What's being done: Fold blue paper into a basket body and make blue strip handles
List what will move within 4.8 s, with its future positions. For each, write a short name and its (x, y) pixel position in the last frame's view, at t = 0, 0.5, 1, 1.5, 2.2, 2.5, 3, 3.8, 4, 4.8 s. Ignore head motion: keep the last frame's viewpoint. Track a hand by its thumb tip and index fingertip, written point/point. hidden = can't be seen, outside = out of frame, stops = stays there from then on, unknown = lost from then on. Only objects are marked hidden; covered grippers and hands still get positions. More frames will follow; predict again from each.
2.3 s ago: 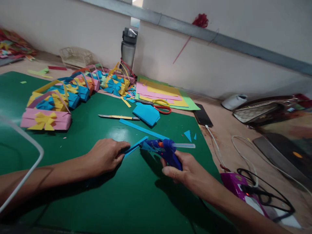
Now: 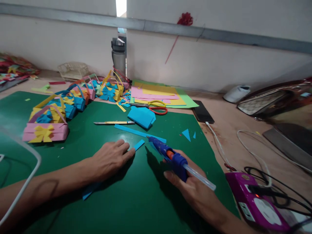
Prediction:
blue hot glue gun: (172, 158) (176, 156) (175, 155) (170, 158) (166, 164) (158, 168) (157, 168) (147, 169) (142, 173) (131, 184)
folded blue paper strip: (136, 148) (107, 176) (107, 174) (123, 157) (125, 159) (124, 159) (128, 158) (130, 155) (127, 155) (126, 156)
left hand: (124, 156)/(131, 154) (129, 154)/(143, 144) (125, 152)/(139, 146) (107, 167)/(121, 161) (114, 171)/(113, 162) (114, 174)/(111, 172) (113, 167)/(111, 171) (111, 166)/(107, 176) (112, 167)/(106, 176) (110, 166)/(103, 176)
right hand: (164, 168)/(162, 151) (168, 165)/(164, 150) (167, 164)/(164, 148) (164, 167)/(160, 153) (160, 178)/(156, 172) (153, 184)/(151, 178) (153, 189)/(150, 182) (144, 192)/(145, 190) (141, 196)/(142, 194) (132, 210)/(140, 204)

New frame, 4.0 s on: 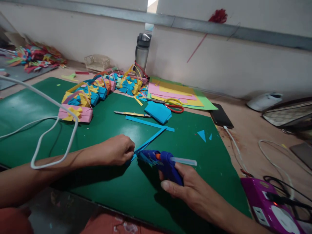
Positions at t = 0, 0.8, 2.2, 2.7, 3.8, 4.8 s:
blue hot glue gun: (161, 161) (152, 168) (173, 150) (162, 162) (204, 157) (196, 159)
folded blue paper strip: (145, 144) (145, 145) (145, 144) (144, 145) (149, 149) (151, 148)
left hand: (130, 152)/(125, 160) (129, 151)/(123, 159) (129, 152)/(123, 158) (129, 152)/(124, 158) (140, 152)/(153, 146) (137, 161)/(148, 157)
right hand: (161, 179)/(160, 179) (154, 187)/(160, 185) (171, 165)/(174, 166) (164, 179)/(163, 178) (197, 166)/(184, 162) (189, 169)/(180, 166)

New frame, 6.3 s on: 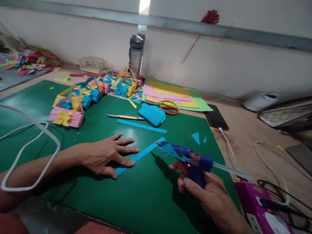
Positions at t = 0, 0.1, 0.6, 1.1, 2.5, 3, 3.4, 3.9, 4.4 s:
blue hot glue gun: (191, 161) (194, 160) (202, 161) (214, 160) (209, 161) (193, 160) (188, 161) stops
folded blue paper strip: (139, 156) (140, 156) (148, 154) (170, 144) (151, 144) (139, 159) (137, 162) (134, 162) (136, 158)
flat blue paper strip: (141, 126) (141, 126) (141, 126) (136, 125) (165, 133) stops
left hand: (118, 179)/(136, 167) (117, 180)/(136, 168) (132, 173)/(147, 157) (158, 151)/(166, 145) (142, 141)/(138, 146) (133, 147)/(133, 153) (134, 148)/(136, 153) (131, 150)/(135, 154) (133, 151)/(134, 152)
right hand: (181, 173)/(180, 186) (184, 172)/(183, 186) (190, 171)/(184, 181) (199, 170)/(191, 180) (194, 171)/(185, 173) (184, 171)/(178, 176) (180, 172)/(173, 166) (178, 172)/(176, 181) (179, 171)/(176, 181)

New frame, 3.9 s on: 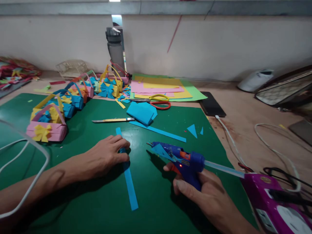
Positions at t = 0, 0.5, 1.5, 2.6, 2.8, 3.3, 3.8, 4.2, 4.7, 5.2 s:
blue hot glue gun: (182, 161) (181, 160) (175, 163) (163, 161) (164, 161) (172, 157) (175, 153) (175, 153) (173, 154) (162, 164)
folded blue paper strip: (127, 169) (128, 164) (129, 147) (138, 149) (138, 149) (139, 150) (138, 150) (138, 150) (137, 150) (134, 153)
right hand: (173, 176)/(173, 186) (174, 175)/(172, 186) (168, 180)/(162, 169) (158, 178)/(157, 173) (161, 179)/(160, 175) (166, 173)/(167, 172) (169, 169)/(171, 169) (170, 168)/(172, 168) (168, 169)/(171, 171) (157, 181)/(163, 185)

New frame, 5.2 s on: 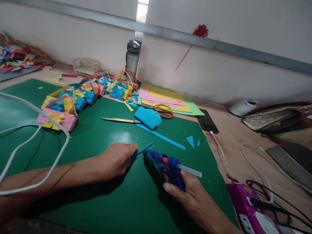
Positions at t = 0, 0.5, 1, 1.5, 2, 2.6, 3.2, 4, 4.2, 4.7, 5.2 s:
blue hot glue gun: (167, 165) (164, 166) (154, 173) (165, 166) (156, 172) (184, 155) (182, 161) (182, 160) (183, 160) (189, 160) (190, 161)
folded blue paper strip: (139, 153) (135, 155) (134, 155) (134, 155) (135, 155) (136, 155) (140, 152) (147, 150) (147, 150) (119, 169) (121, 168)
left hand: (129, 158)/(130, 160) (125, 157)/(122, 162) (123, 157)/(123, 160) (124, 156)/(123, 160) (125, 158)/(123, 162) (124, 157)/(126, 160) (127, 160)/(134, 156) (131, 156)/(141, 153) (137, 154)/(143, 152) (139, 154)/(155, 148) (140, 153)/(156, 147)
right hand: (163, 180)/(167, 184) (160, 182)/(162, 185) (154, 191)/(155, 192) (162, 181)/(163, 182) (155, 190)/(157, 191) (177, 167)/(178, 169) (176, 170)/(171, 168) (176, 171)/(168, 164) (176, 170)/(168, 163) (180, 169)/(171, 162) (181, 169)/(171, 163)

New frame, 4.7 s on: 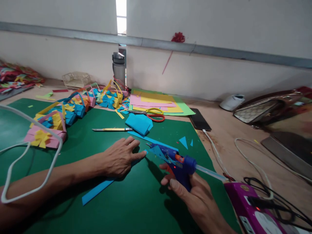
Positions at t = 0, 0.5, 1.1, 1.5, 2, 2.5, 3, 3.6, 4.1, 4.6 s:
blue hot glue gun: (178, 163) (179, 164) (178, 163) (178, 163) (175, 161) (165, 169) (160, 175) (152, 183) stops
folded blue paper strip: (110, 181) (113, 179) (115, 178) (113, 181) (132, 162) (112, 178) (121, 168) (120, 175) (123, 170) (122, 171)
left hand: (131, 162)/(146, 154) (132, 161)/(148, 153) (134, 160)/(149, 152) (137, 162)/(145, 155) (127, 173)/(133, 164) (105, 190)/(107, 178) (109, 179)/(113, 178) (115, 182)/(118, 179) (113, 181)/(114, 181) (114, 180)/(114, 183)
right hand: (169, 174)/(163, 167) (170, 174)/(163, 168) (169, 175)/(162, 166) (170, 175)/(162, 165) (167, 173)/(161, 166) (158, 185)/(153, 175) (152, 191)/(148, 180) (148, 202)/(143, 190) (150, 203)/(144, 187) (150, 203)/(144, 186)

